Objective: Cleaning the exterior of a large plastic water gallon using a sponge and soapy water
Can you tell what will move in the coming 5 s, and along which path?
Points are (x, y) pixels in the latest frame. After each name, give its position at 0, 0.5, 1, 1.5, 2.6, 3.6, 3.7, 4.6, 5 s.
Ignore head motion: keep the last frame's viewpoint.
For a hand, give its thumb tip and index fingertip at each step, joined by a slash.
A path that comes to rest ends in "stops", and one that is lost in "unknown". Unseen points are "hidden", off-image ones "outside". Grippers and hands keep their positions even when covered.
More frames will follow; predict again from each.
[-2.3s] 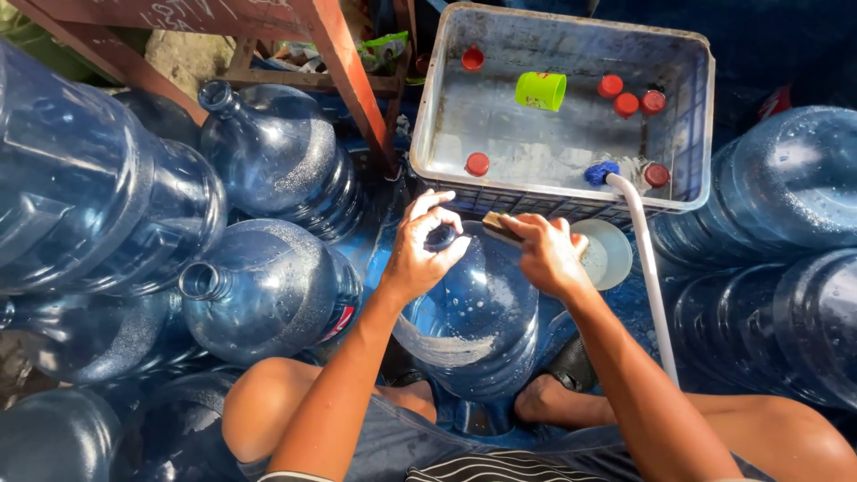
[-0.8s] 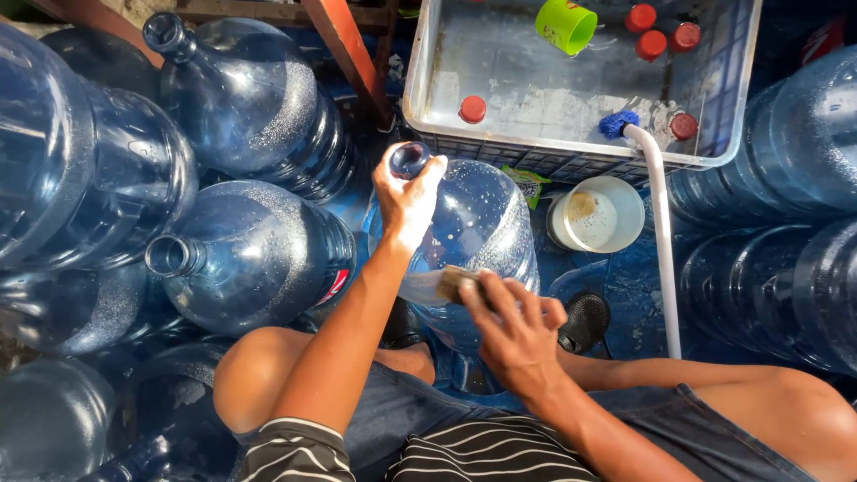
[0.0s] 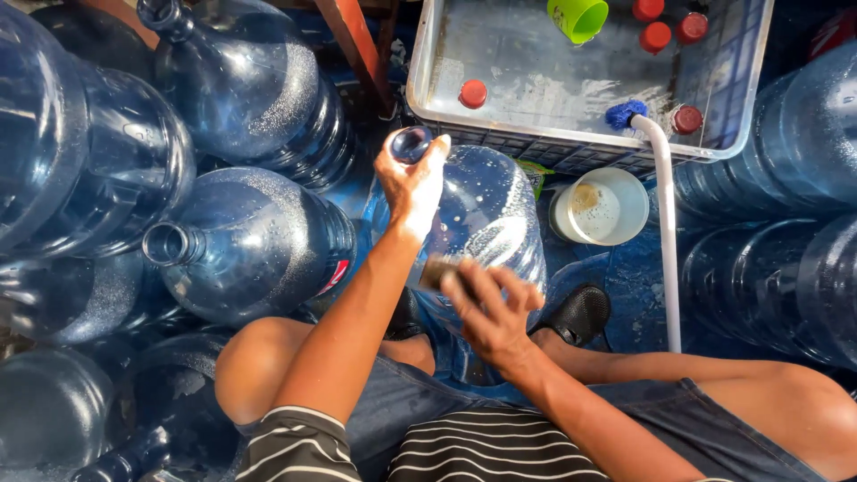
large blue plastic water gallon: (463, 230) (455, 234) (478, 245) (465, 248) (468, 234) (477, 242) (475, 252) (465, 244) (466, 242)
small brownish sponge: (441, 274) (458, 288) (583, 215) (581, 208) (453, 244) (469, 262) (500, 237) (544, 230) (518, 258)
left hand: (446, 140)/(426, 136) (427, 151)/(409, 146) (448, 181)/(434, 168) (436, 189)/(421, 161) (434, 170)/(414, 161) (454, 175)/(441, 168) (460, 184)/(448, 172) (444, 171)/(426, 162) (432, 169)/(414, 158)
right hand: (469, 299)/(440, 277) (476, 308)/(452, 294) (591, 229)/(586, 216) (591, 215)/(597, 220) (470, 294)/(453, 248) (497, 287)/(457, 258) (535, 263)/(499, 226) (547, 255)/(549, 230) (522, 267)/(515, 254)

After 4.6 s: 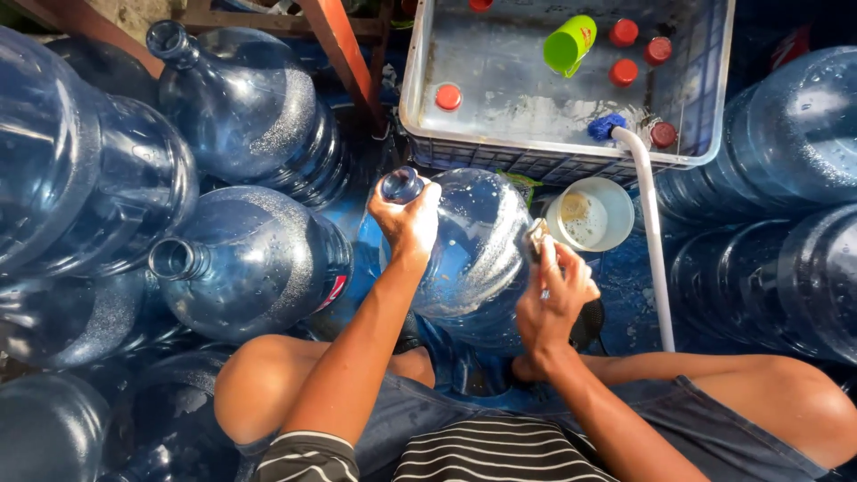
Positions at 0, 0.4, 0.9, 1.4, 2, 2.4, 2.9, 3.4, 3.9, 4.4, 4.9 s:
large blue plastic water gallon: (461, 254) (461, 253) (457, 259) (463, 265) (463, 261) (463, 266) (463, 274) (473, 282) (469, 277) (471, 272) (463, 271)
small brownish sponge: (537, 237) (514, 266) (511, 248) (504, 284) (500, 249) (491, 253) (497, 258) (490, 233) (480, 212) (520, 219) (472, 262)
left hand: (437, 185)/(419, 177) (424, 183)/(406, 174) (427, 187)/(413, 178) (432, 199)/(422, 185) (444, 217)/(433, 198) (457, 230)/(447, 210) (461, 246)/(454, 223) (479, 246)/(491, 198) (465, 240)/(470, 167) (469, 215)/(455, 176) (464, 210)/(445, 177)
right hand: (541, 261)/(541, 237) (518, 274)/(510, 261) (521, 260)/(510, 247) (527, 297)/(503, 283) (525, 274)/(496, 245) (524, 274)/(487, 246) (537, 279)/(492, 250) (487, 261)/(486, 230) (483, 243)/(484, 209) (543, 253)/(517, 213) (509, 279)/(463, 256)

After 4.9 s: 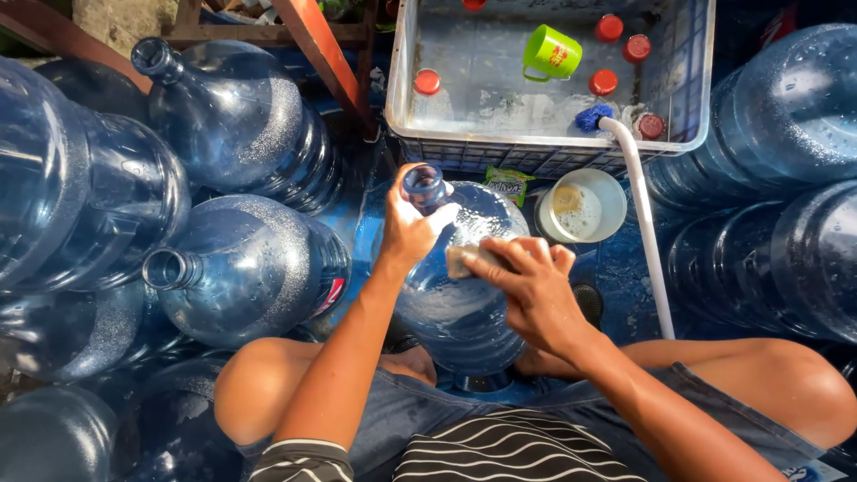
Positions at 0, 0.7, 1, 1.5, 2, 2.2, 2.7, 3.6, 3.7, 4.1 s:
large blue plastic water gallon: (459, 270) (450, 254) (450, 258) (453, 261) (452, 264) (460, 269) (459, 261) stops
small brownish sponge: (466, 261) (438, 296) (513, 258) (487, 246) (470, 290) (522, 242) (464, 271) (484, 274) (510, 229) (519, 246)
left hand: (458, 210)/(438, 178) (429, 181)/(403, 165) (429, 182)/(404, 167) (434, 185)/(414, 170) (426, 194)/(412, 181) (444, 211)/(433, 193) (442, 219)/(428, 193) (442, 226)/(430, 202) (443, 225)/(431, 200) (436, 225)/(425, 196)
right hand: (505, 277)/(457, 256) (469, 312)/(433, 300) (519, 280)/(508, 256) (509, 272)/(480, 248) (494, 309)/(466, 291) (540, 270)/(521, 241) (504, 299)/(458, 271) (517, 305)/(483, 277) (526, 265)/(501, 234) (532, 273)/(514, 246)

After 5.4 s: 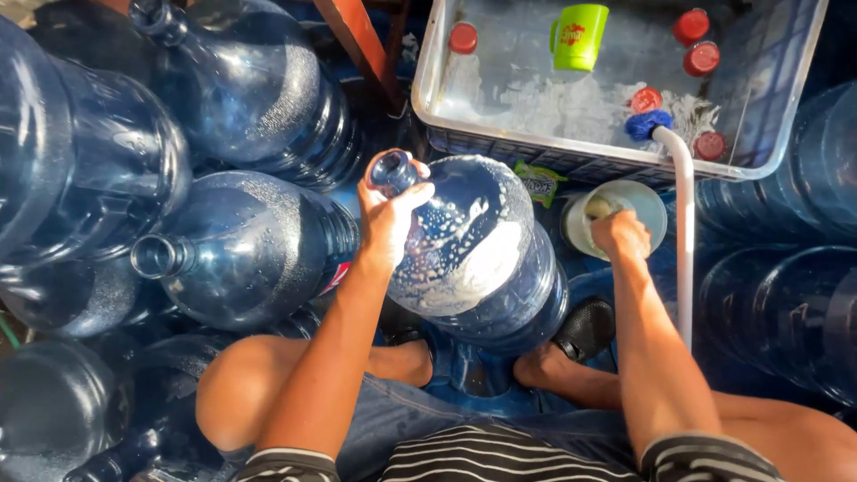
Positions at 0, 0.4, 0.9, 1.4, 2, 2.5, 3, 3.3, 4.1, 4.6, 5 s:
large blue plastic water gallon: (466, 249) (462, 245) (468, 251) (466, 261) (466, 270) (467, 269) (470, 268) (466, 272) (474, 280) (471, 264) (465, 256)
small brownish sponge: (599, 209) (506, 247) (491, 295) (550, 251) (476, 297) (543, 279) (524, 268) (540, 278) (548, 237) (500, 287) (465, 298)
left hand: (435, 187)/(410, 159) (441, 168)/(412, 158) (429, 177)/(411, 162) (446, 190)/(436, 171) (455, 205)/(450, 185) (456, 200)/(449, 181) (459, 196)/(455, 180) (454, 212)/(444, 186) (449, 256)/(446, 225) (450, 206)/(448, 184) (434, 179)/(419, 165)
right hand: (601, 221)/(621, 226) (522, 281)/(508, 244) (504, 320)/(481, 299) (562, 278)/(544, 248) (518, 334)/(469, 301) (555, 307)/(536, 278) (536, 299)/(516, 271) (553, 305)/(537, 273) (568, 269)/(548, 231) (511, 310)/(489, 286) (485, 319)/(454, 306)

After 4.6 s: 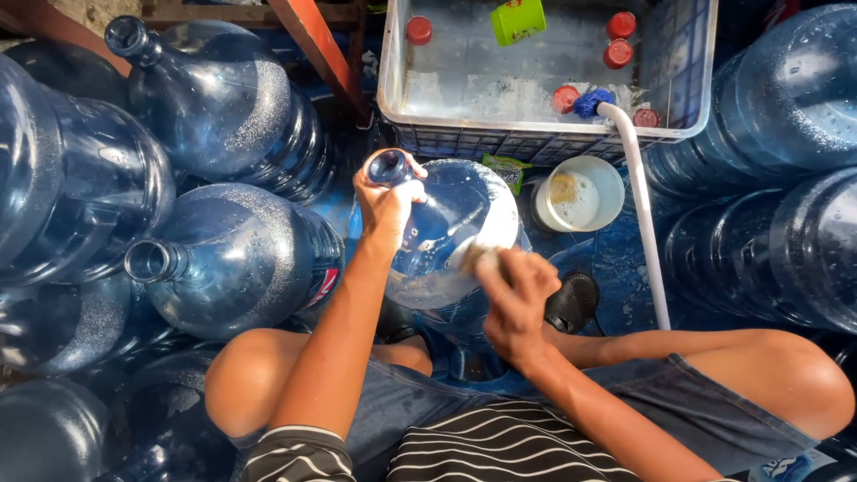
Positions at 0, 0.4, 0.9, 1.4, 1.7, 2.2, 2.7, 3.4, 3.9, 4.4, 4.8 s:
large blue plastic water gallon: (451, 246) (444, 244) (449, 252) (452, 266) (445, 264) (442, 261) (439, 253) (455, 268) (460, 268) (442, 257) (439, 255)
small brownish sponge: (481, 260) (450, 277) (451, 281) (499, 224) (459, 284) (516, 228) (474, 258) (515, 213) (521, 218) (472, 275) (449, 288)
left hand: (425, 196)/(421, 175) (406, 177)/(391, 165) (426, 194)/(416, 178) (439, 220)/(431, 192) (430, 214)/(422, 186) (414, 204)/(402, 179) (408, 194)/(399, 174) (444, 246)/(442, 209) (457, 227)/(455, 199) (435, 172)/(413, 163) (417, 176)/(400, 160)
right hand: (493, 280)/(470, 260) (471, 294)/(441, 284) (495, 301)/(450, 280) (530, 259)/(494, 216) (500, 313)/(456, 285) (520, 253)/(516, 226) (488, 279)/(468, 253) (544, 239)/(516, 211) (542, 258)/(519, 218) (501, 304)/(465, 279) (474, 312)/(446, 294)

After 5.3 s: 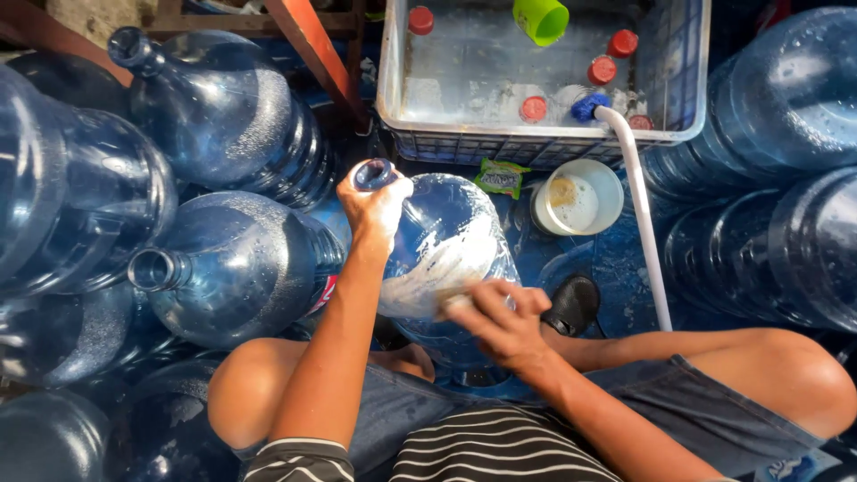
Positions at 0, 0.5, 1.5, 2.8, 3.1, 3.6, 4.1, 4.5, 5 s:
large blue plastic water gallon: (437, 261) (444, 268) (447, 273) (448, 278) (450, 282) stops
small brownish sponge: (455, 303) (504, 258) (434, 287) (494, 295) (449, 298) (490, 269) (525, 232) (491, 195) (471, 198)
left hand: (408, 184)/(392, 169) (413, 204)/(404, 182) (426, 224)/(422, 195) (415, 234)/(411, 207) (421, 244)/(420, 218) (423, 249)/(419, 219) (436, 258)/(438, 222) (434, 249)/(434, 218) (446, 257)/(449, 227)
right hand: (478, 316)/(448, 306) (516, 283)/(499, 259) (473, 303)/(424, 284) (516, 319)/(489, 298) (503, 308)/(443, 297) (526, 290)/(483, 269) (542, 254)/(523, 218) (513, 208)/(479, 185) (494, 203)/(458, 194)

